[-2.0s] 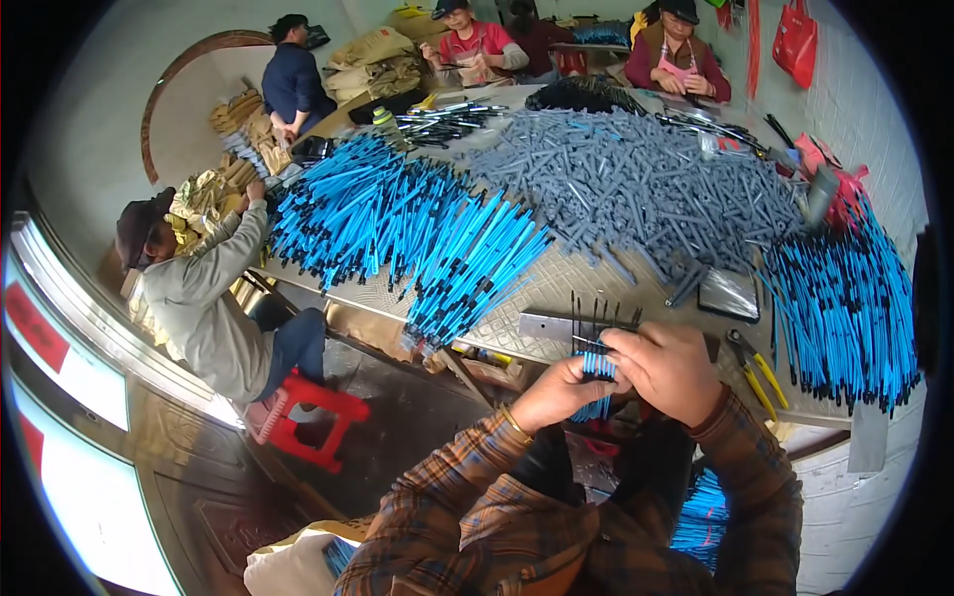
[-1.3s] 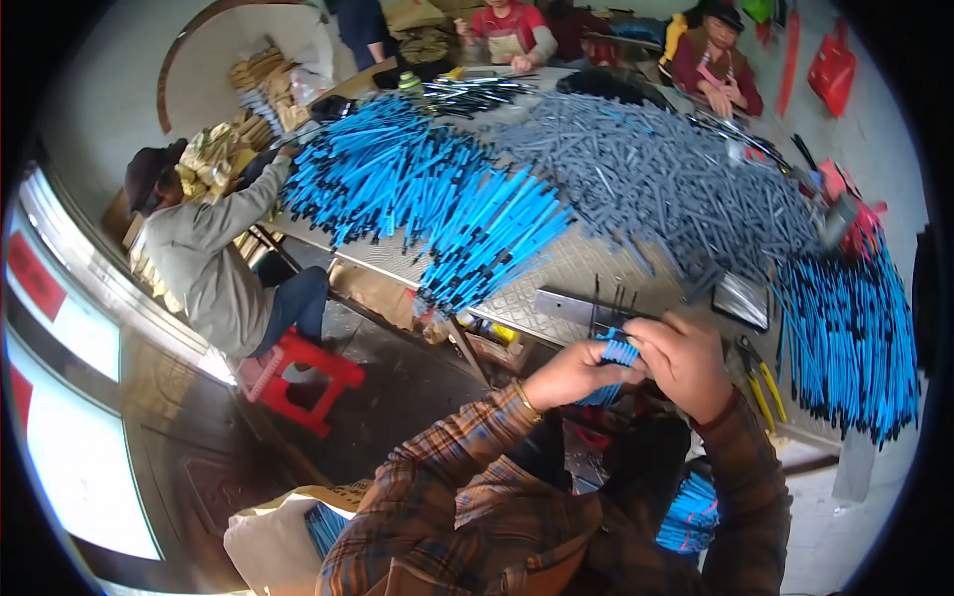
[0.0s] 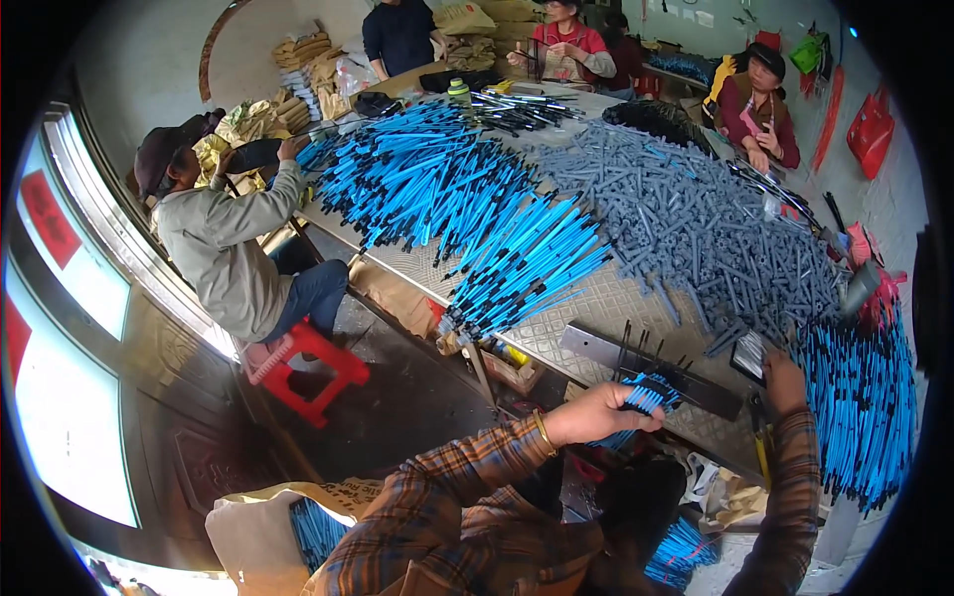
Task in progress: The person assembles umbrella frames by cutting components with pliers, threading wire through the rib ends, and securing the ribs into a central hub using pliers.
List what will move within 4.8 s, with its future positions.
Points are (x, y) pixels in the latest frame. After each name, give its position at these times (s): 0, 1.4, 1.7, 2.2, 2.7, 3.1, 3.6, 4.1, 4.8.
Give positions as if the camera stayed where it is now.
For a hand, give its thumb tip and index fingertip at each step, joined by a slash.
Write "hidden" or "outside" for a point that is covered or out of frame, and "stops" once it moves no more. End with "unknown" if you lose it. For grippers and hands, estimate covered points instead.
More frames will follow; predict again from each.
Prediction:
bundle of blue umbrella ribs: (644, 398) hidden (626, 398) (626, 401) (631, 406) (624, 398) (648, 411) (637, 409) (635, 409)
right hand: (765, 366)/(767, 364) (706, 416)/(703, 404) (695, 423)/(688, 401) (696, 425)/(688, 405) (683, 421)/(679, 404) (687, 407)/(680, 394) (694, 412)/(692, 394) (673, 411)/(670, 382) (663, 405)/(657, 383)

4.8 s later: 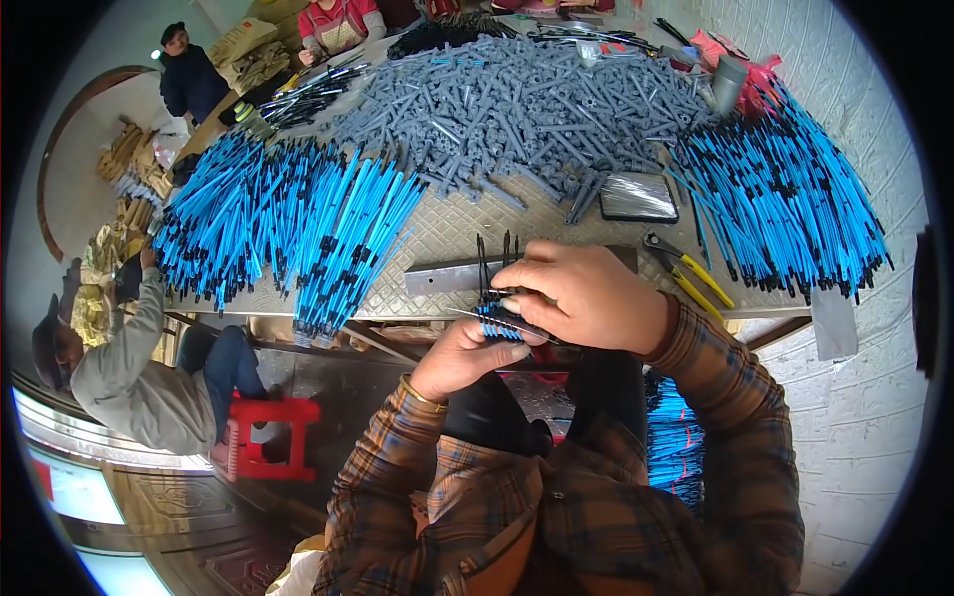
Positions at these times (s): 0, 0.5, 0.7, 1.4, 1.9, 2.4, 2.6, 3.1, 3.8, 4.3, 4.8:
bundle of blue umbrella ribs: (504, 320) (505, 320) (504, 319) (502, 322) (522, 317) (522, 308) (520, 303) (513, 317) (512, 307) (512, 307) (503, 300)
thin silver wire: hidden hidden hidden hidden hidden (517, 288) (525, 272) (516, 289) hidden hidden (512, 262)
left hand: (524, 353)/(539, 336) (523, 349)/(539, 332) (516, 343)/(532, 327) (514, 344)/(532, 330) (547, 345)/(556, 331) (540, 337)/(550, 326) (539, 341)/(552, 329) (529, 343)/(543, 329) (528, 325)/(539, 314) (535, 328)/(545, 315) (516, 327)/(528, 315)
right hand: (524, 303)/(504, 285) (520, 297)/(499, 281) (524, 294)/(495, 278) (513, 300)/(493, 288) (510, 283)/(515, 276) (548, 273)/(544, 268) (567, 282)/(568, 276) (553, 295)/(557, 282) (654, 202)/(654, 198) (666, 201)/(666, 197) (624, 227)/(624, 222)

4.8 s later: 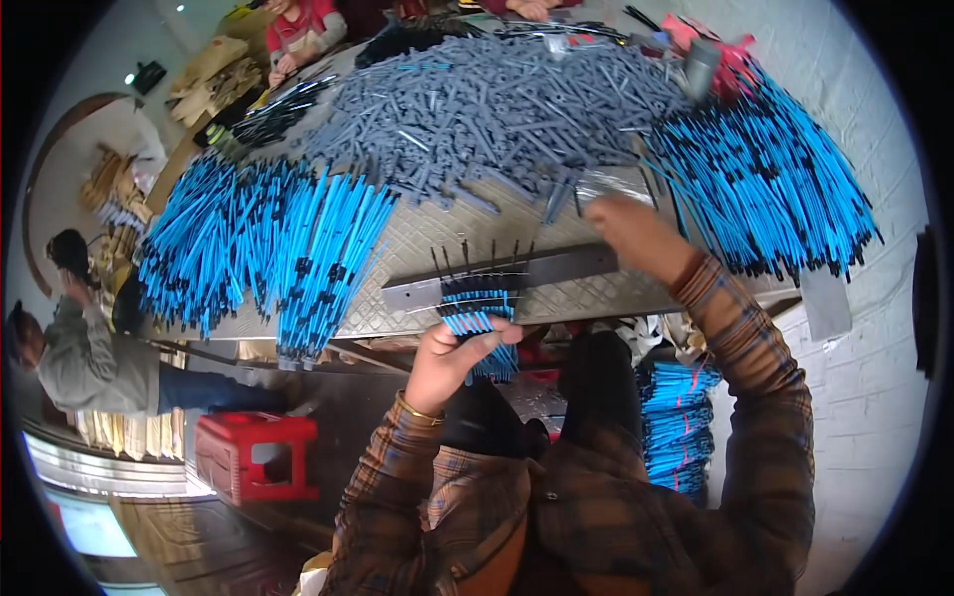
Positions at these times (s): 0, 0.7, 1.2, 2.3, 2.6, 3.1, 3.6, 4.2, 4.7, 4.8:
bundle of blue umbrella ribs: (479, 316) hidden hidden (461, 320) stops
thin silver wire: (484, 276) hidden hidden (462, 294) (462, 300) (459, 301) (465, 314) (466, 305) stops
thin silver wire: hidden (541, 251) (529, 250) (481, 251) (481, 249) (472, 248) (481, 250) (476, 251) stops
right hand: (599, 227)/(598, 221) (576, 257)/(555, 247) (563, 256)/(538, 247) (507, 257)/(485, 250) (504, 256)/(490, 249) (489, 259)/(473, 249) (496, 257)/(478, 246) stops

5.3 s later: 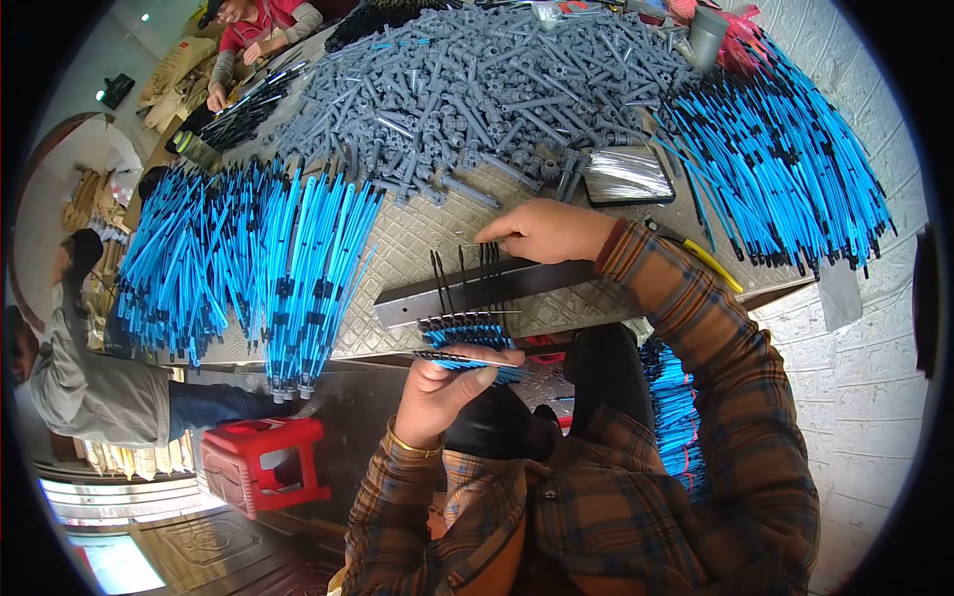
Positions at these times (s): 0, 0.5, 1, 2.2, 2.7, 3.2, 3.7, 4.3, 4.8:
bundle of blue umbrella ribs: (468, 337) (467, 338) (455, 340) hidden (445, 340) (458, 350) (469, 339) (512, 414) (506, 511)
thin silver wire: (473, 313) (468, 316) (454, 321) hidden (447, 317) (453, 320) (472, 286) (531, 406) (470, 480)
thin silver wire: (479, 244) (468, 246) (453, 250) (436, 251) (433, 253) (456, 248) hidden hidden hidden
left hand: (492, 376)/(499, 362) (488, 377)/(501, 361) (472, 380)/(489, 367) unknown
right hand: (507, 247)/(479, 240) (495, 248)/(467, 242) (477, 252)/(451, 248) (446, 255)/(448, 251) (442, 255)/(444, 252) (462, 248)/(469, 242) (511, 272)/(483, 249) (553, 326)/(527, 318) (550, 431)/(522, 428)

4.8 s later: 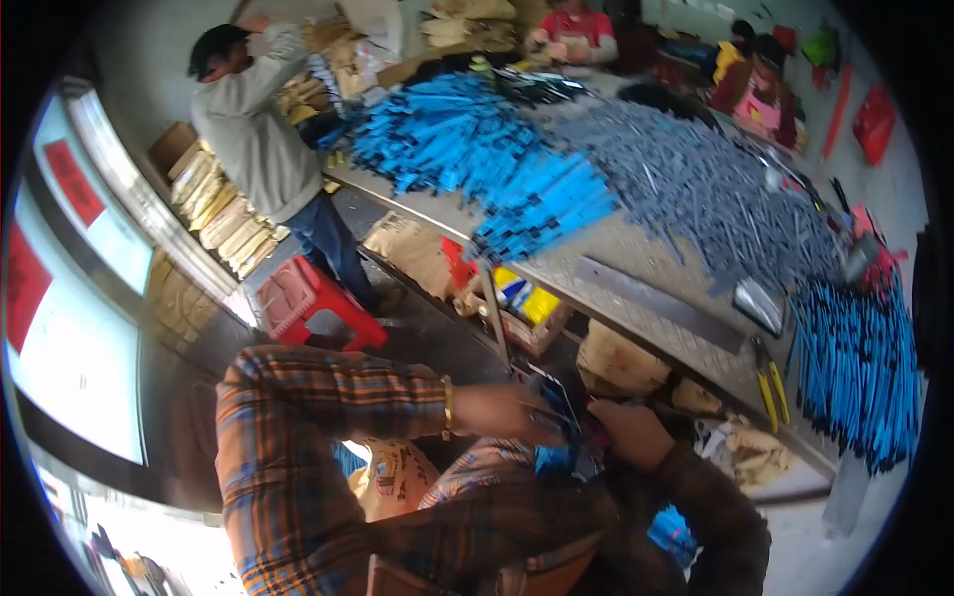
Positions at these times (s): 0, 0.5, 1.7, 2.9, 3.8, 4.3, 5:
bundle of blue umbrella ribs: (558, 437) (574, 429) (592, 388) (598, 395) (602, 398) (590, 392) (588, 388)
grey plastic hub: hidden hidden hidden hidden (623, 292) (589, 323) (594, 310)
left hand: (558, 444)/(554, 439) (541, 452)/(554, 443) (612, 374)/(616, 366) (625, 281)/(627, 272) (623, 271)/(624, 274) (592, 305)/(595, 308) (593, 329)/(606, 307)
right hand: (608, 425)/(594, 408) (602, 435)/(587, 413) (569, 397)/(573, 393) (590, 381)/(585, 386) (592, 386)/(589, 385) (579, 379)/(576, 380) (579, 376)/(575, 378)

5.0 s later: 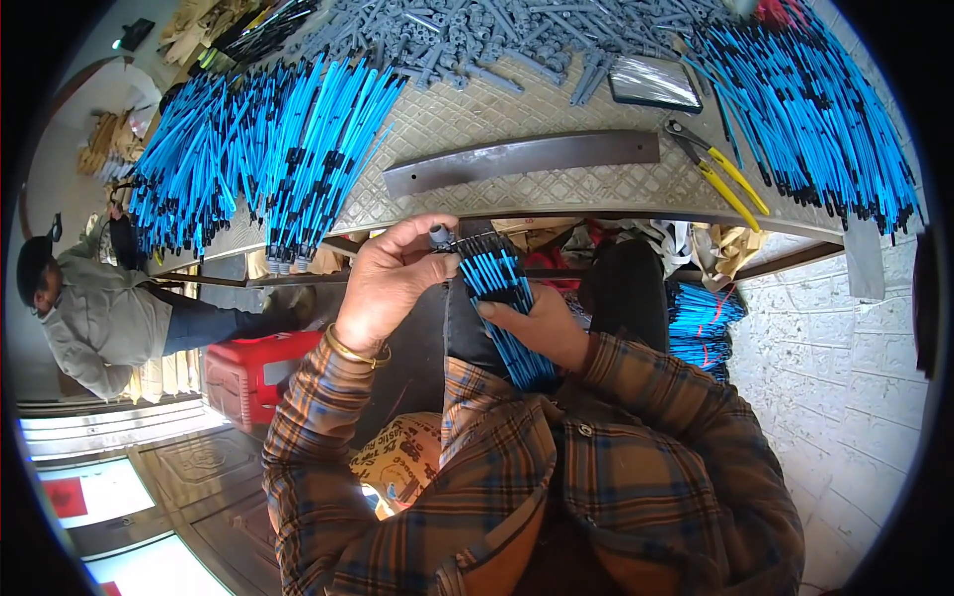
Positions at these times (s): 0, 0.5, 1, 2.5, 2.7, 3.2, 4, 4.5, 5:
bundle of blue umbrella ribs: (505, 310) (505, 311) (504, 313) (498, 325) (494, 319) (503, 324) (514, 325) (512, 323) (527, 322)
grey plastic hub: (441, 238) (445, 241) (448, 247) (448, 261) (445, 253) (458, 249) (473, 261) (482, 249) (488, 251)
left hand: (454, 262)/(455, 221) (455, 264)/(453, 230) (449, 273)/(446, 233) (443, 276)/(447, 240) (450, 282)/(449, 256) (469, 274)/(466, 239) (477, 288)/(485, 253) (486, 271)/(487, 240) (494, 274)/(512, 246)
right hand: (484, 309)/(485, 305) (490, 302)/(482, 312) (490, 300)/(484, 315) (484, 313)/(483, 334) (479, 306)/(484, 332) (500, 305)/(496, 288) (509, 309)/(490, 305) (509, 308)/(508, 293) (521, 300)/(506, 311)

